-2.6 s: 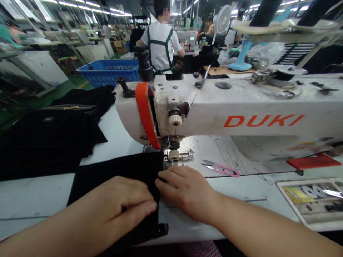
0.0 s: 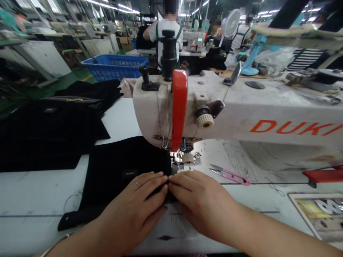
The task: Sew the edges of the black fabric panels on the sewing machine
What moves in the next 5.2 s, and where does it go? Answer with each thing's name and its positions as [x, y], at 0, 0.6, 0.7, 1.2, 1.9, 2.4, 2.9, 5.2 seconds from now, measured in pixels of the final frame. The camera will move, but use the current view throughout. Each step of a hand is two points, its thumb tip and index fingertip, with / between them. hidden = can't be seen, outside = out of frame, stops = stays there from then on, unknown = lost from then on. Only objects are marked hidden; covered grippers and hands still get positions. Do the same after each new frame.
black fabric pouch panel: [126, 175] [132, 149] [133, 148] [131, 134] [132, 146] [132, 141] [132, 139] outside
left hand: [162, 204]/[171, 191] [166, 172]/[170, 165] [166, 170]/[170, 162] [158, 163]/[163, 162] [166, 163]/[170, 165] [166, 157]/[169, 159] [166, 157]/[169, 158] outside
right hand: [180, 196]/[173, 200] [182, 178]/[169, 169] [181, 177]/[170, 167] [182, 162]/[189, 169] [178, 168]/[174, 170] [177, 163]/[175, 168] [177, 163]/[174, 167] [180, 187]/[174, 179]

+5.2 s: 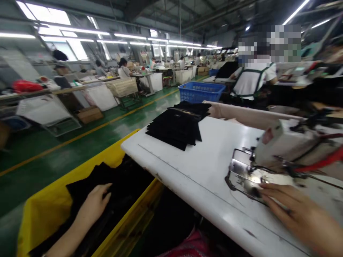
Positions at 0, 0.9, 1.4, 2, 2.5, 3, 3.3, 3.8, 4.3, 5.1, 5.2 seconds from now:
black fabric pouch panel: [177, 124] [186, 135] [196, 149] [203, 187] [244, 229] [246, 236] [250, 241] [241, 240] [228, 244] [216, 179] [217, 178]
right hand: [263, 203]/[256, 194] [246, 199]/[256, 213] [246, 202]/[242, 202] [231, 213]/[235, 199] [275, 243]/[274, 246] [272, 250]/outside [273, 255]/outside [257, 247]/[260, 234] outside [253, 194]/[245, 185] [252, 194]/[244, 185]

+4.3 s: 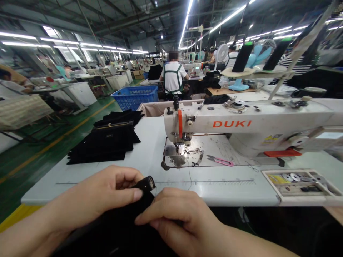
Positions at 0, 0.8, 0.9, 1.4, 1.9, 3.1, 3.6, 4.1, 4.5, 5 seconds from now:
black fabric pouch panel: [124, 223] [154, 172] [154, 171] [154, 165] [154, 167] [153, 161] [157, 157] stops
left hand: [146, 193]/[146, 197] [175, 155]/[179, 154] [174, 157]/[179, 155] [174, 156]/[178, 154] [174, 157]/[179, 154] [163, 163]/[165, 160] unknown
right hand: [158, 215]/[142, 220] [182, 166]/[177, 163] [181, 167]/[176, 163] [180, 165]/[177, 165] [181, 166]/[178, 168] [185, 157]/[190, 158] [178, 174]/[175, 173] [178, 177]/[182, 182] [180, 176]/[180, 180] [179, 178]/[183, 184]

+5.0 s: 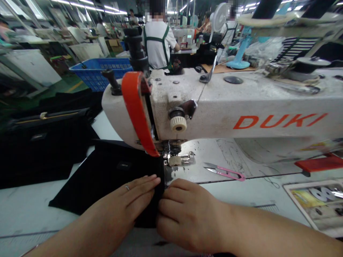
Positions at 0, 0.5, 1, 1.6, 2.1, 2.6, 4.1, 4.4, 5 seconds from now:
black fabric pouch panel: [115, 181] [114, 183] [115, 179] [116, 175] [119, 171] [119, 166] [119, 169] stops
left hand: [127, 208]/[163, 189] [132, 211]/[164, 191] [140, 203]/[166, 175] [145, 188]/[167, 173] [147, 181]/[156, 165] [143, 176]/[153, 164] [144, 206]/[164, 201] [152, 207]/[163, 205] [153, 201]/[161, 199]
right hand: [159, 222]/[167, 227] [160, 228]/[167, 230] [163, 220]/[170, 223] [162, 206]/[165, 209] [169, 202]/[177, 204] [172, 202]/[175, 207] [167, 215]/[172, 219] [168, 215]/[173, 219] [165, 220]/[169, 212]

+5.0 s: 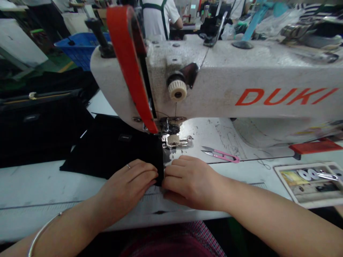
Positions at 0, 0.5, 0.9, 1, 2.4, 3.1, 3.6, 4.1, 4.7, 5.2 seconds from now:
black fabric pouch panel: [119, 150] [116, 150] [117, 151] [117, 150] [107, 121] [107, 118] [120, 152] [135, 195] [128, 193] [120, 194]
left hand: [152, 179]/[159, 178] [146, 178]/[155, 175] [149, 188]/[162, 184] [148, 190]/[162, 186] [153, 141]/[160, 143] [149, 138]/[161, 139] unknown
right hand: [163, 194]/[166, 188] [163, 191]/[168, 195] [169, 198]/[168, 198] [169, 199]/[166, 199] [166, 161]/[163, 153] [165, 161]/[162, 151] [161, 164]/[162, 153] [162, 167]/[155, 160] [160, 181]/[152, 163] [169, 247]/[171, 251]

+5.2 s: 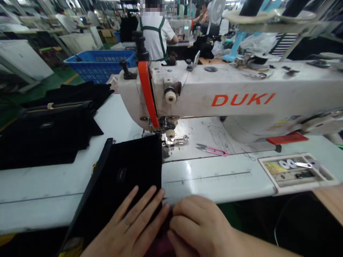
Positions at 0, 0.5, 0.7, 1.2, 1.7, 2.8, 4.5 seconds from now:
black fabric pouch panel: [128, 182] [128, 188] [128, 188] [130, 187] [130, 186] [129, 185] [132, 147]
right hand: [169, 221]/[171, 228] [152, 227]/[147, 232] [154, 238]/[149, 252] [157, 252]/outside [160, 254]/outside [160, 256]/[166, 256] [165, 182]/[161, 186]

